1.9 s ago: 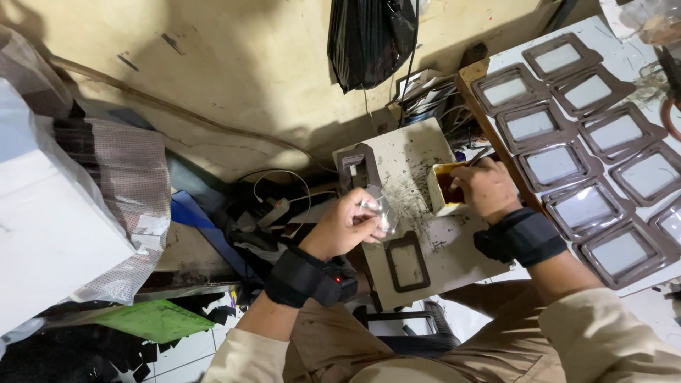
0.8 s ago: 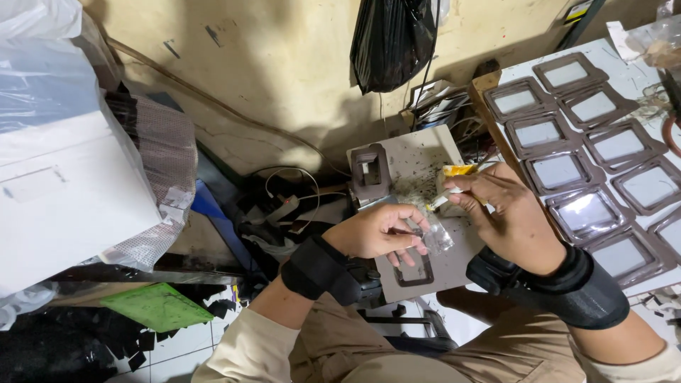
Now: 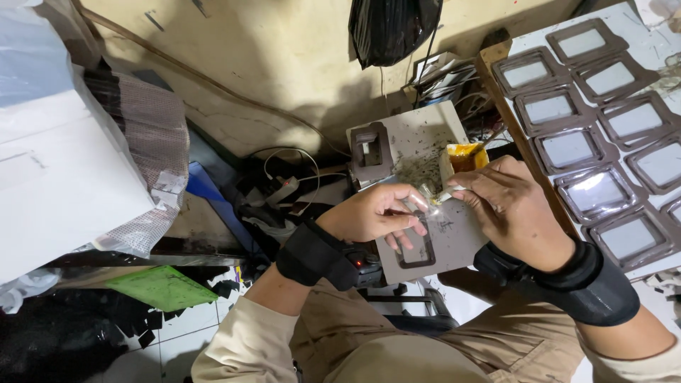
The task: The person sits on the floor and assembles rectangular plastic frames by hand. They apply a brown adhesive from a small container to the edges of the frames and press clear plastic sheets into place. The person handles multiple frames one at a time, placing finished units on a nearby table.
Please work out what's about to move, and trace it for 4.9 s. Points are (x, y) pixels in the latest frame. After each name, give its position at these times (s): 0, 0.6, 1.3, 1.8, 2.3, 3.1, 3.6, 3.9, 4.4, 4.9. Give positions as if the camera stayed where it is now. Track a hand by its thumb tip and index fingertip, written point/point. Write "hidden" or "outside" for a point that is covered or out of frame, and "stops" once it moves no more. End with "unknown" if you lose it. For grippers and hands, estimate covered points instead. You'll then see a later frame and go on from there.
clear plastic sheet: (417, 209) (416, 199) (418, 193) (419, 199) (417, 194) (413, 194) (407, 186) (403, 183) (386, 184) (383, 189)
small white glue applicator: (451, 193) (466, 195) (460, 172) (448, 182) (467, 181) (456, 187) (449, 204) (445, 212) (477, 185) (467, 170)
left hand: (415, 221)/(426, 215) (404, 203)/(409, 194) (415, 202)/(413, 189) (418, 213)/(425, 197) (410, 203)/(412, 189) (414, 201)/(415, 183) (412, 192)/(409, 175) (405, 188)/(400, 171) (397, 190)/(388, 187) (398, 191)/(389, 182)
right hand: (460, 199)/(449, 184) (475, 203)/(467, 184) (475, 179)/(468, 162) (454, 187)/(447, 173) (482, 186)/(476, 169) (467, 191)/(459, 178) (474, 211)/(452, 191) (458, 222)/(451, 202) (487, 185)/(487, 182) (472, 169)/(469, 162)

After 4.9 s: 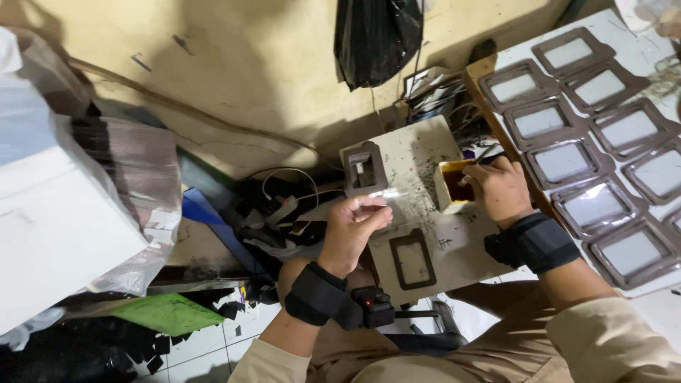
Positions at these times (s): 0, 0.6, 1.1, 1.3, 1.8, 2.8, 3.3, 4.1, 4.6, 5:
clear plastic sheet: (378, 210) (390, 227) (423, 227) (424, 231) (411, 232) (409, 222) (410, 226) (403, 214) (406, 218) (411, 229)
small white glue applicator: (465, 181) (471, 189) (445, 200) (433, 208) (440, 214) (457, 198) (449, 199) (441, 236) (445, 238) (449, 218)
left hand: (393, 211)/(384, 201) (400, 228)/(395, 204) (411, 240)/(416, 216) (413, 245)/(423, 218) (409, 241)/(419, 213) (403, 224)/(396, 216) (405, 227)/(403, 208) (401, 217)/(396, 198) (404, 221)/(400, 201) (410, 231)/(406, 205)
right hand: (470, 180)/(467, 173) (469, 182)/(469, 176) (458, 199)/(451, 178) (448, 206)/(439, 186) (453, 213)/(442, 197) (463, 198)/(462, 185) (459, 198)/(458, 188) (453, 238)/(448, 218) (452, 236)/(447, 217) (462, 212)/(457, 211)

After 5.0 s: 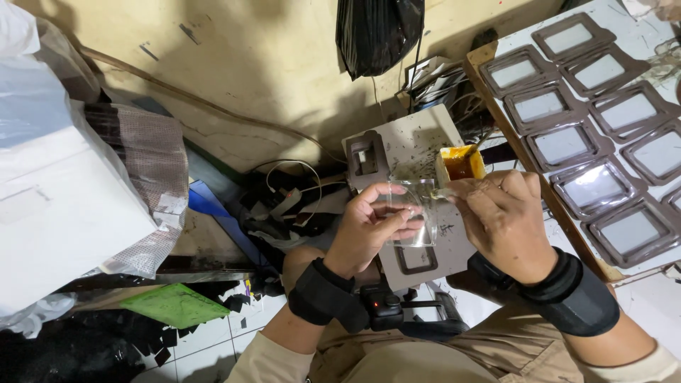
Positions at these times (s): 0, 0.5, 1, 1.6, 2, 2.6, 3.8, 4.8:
clear plastic sheet: (412, 213) (409, 219) (393, 219) (386, 216) (386, 215) (398, 220) (413, 217) (416, 236)
small white glue applicator: (447, 195) (464, 173) (482, 198) (494, 198) (485, 201) stops
left hand: (410, 215)/(406, 190) (403, 220)/(405, 204) (392, 221)/(390, 210) (384, 217)/(379, 203) (385, 217)/(381, 203) (396, 219)/(390, 200) (427, 252)/(419, 204) (398, 237)/(395, 238)
right hand: (460, 194)/(456, 193) (472, 182)/(471, 168) (485, 201)/(486, 193) (494, 205)/(492, 197) (477, 229)/(474, 216) (457, 229)/(457, 220) (423, 232)/(438, 217) (435, 231)/(437, 229)

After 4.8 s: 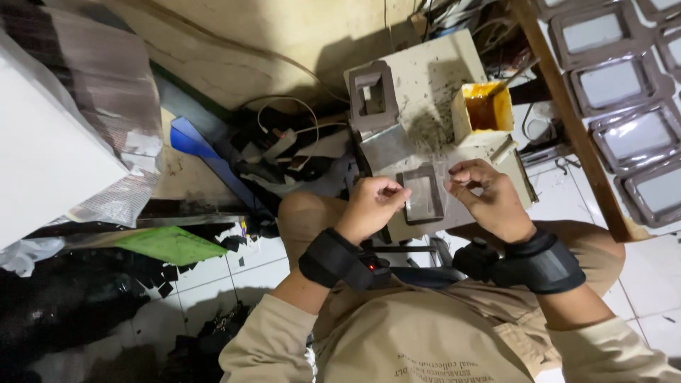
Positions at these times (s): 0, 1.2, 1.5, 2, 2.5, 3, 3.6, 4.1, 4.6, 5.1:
left hand: (406, 192)/(402, 193) (401, 202)/(399, 204) stops
right hand: (447, 186)/(450, 184) (435, 196)/(438, 194) (432, 197)/(437, 194) (432, 197)/(437, 194) (433, 197)/(438, 194) (432, 196)/(438, 193) (433, 196)/(439, 192) (434, 195)/(440, 193) (433, 195)/(440, 193) (434, 193)/(435, 186)

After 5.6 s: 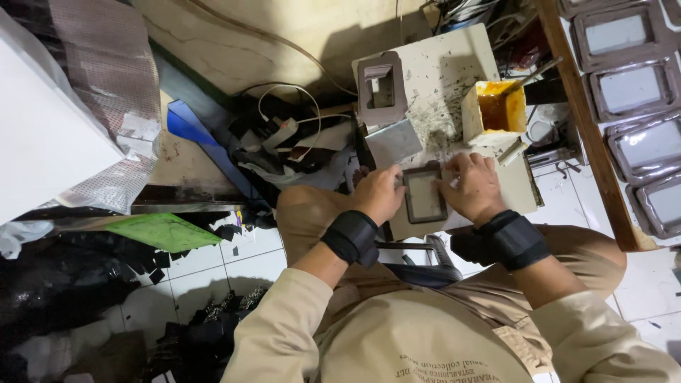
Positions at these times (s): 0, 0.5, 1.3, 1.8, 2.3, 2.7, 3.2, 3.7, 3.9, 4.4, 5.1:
left hand: (404, 189)/(398, 178) (402, 176)/(395, 173) (406, 174)/(396, 169) (401, 174)/(405, 172) (407, 185)/(405, 173) (409, 204)/(404, 183) (409, 214)/(403, 189) (414, 214)/(402, 187) (414, 216)/(401, 187) (421, 215)/(403, 186) (414, 215)/(398, 193)
right hand: (439, 185)/(450, 170) (418, 175)/(443, 160) (424, 169)/(446, 157) (444, 168)/(457, 167) (444, 189)/(455, 173) (447, 205)/(454, 184) (446, 210)/(456, 187) (416, 218)/(433, 193) (435, 217)/(449, 194) (434, 214)/(454, 191) (445, 212)/(463, 192)

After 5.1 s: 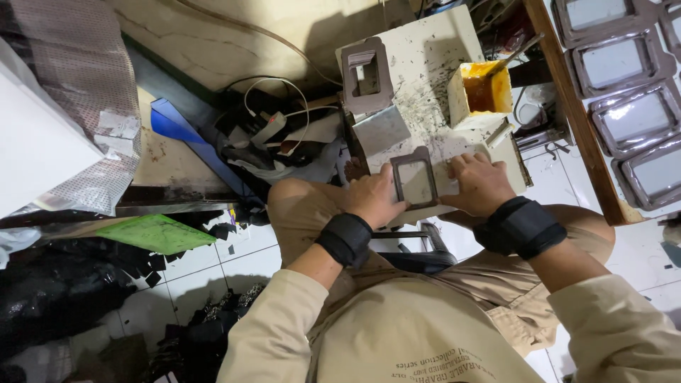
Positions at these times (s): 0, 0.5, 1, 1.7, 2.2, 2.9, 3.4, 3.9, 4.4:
clear plastic sheet: (414, 182) (416, 183) (417, 186) (417, 188) (417, 187) (420, 192) (424, 158) (574, 125) outside
brown rectangular frame: (414, 181) (416, 182) (417, 185) (417, 187) (417, 186) (420, 191) (424, 157) (575, 124) outside
left hand: (406, 204)/(389, 182) (401, 200)/(387, 178) (394, 183)/(383, 163) (391, 170)/(386, 155) (393, 173)/(392, 169) (408, 176)/(411, 160) (417, 165)/(409, 127) (433, 167)/(434, 144) (446, 175)/(449, 153)
right hand: (437, 200)/(455, 179) (437, 193)/(449, 171) (438, 176)/(447, 161) (433, 166)/(440, 152) (434, 159)/(436, 150) (427, 171)/(426, 153) (445, 153)/(458, 149) (620, 116)/(604, 105) outside

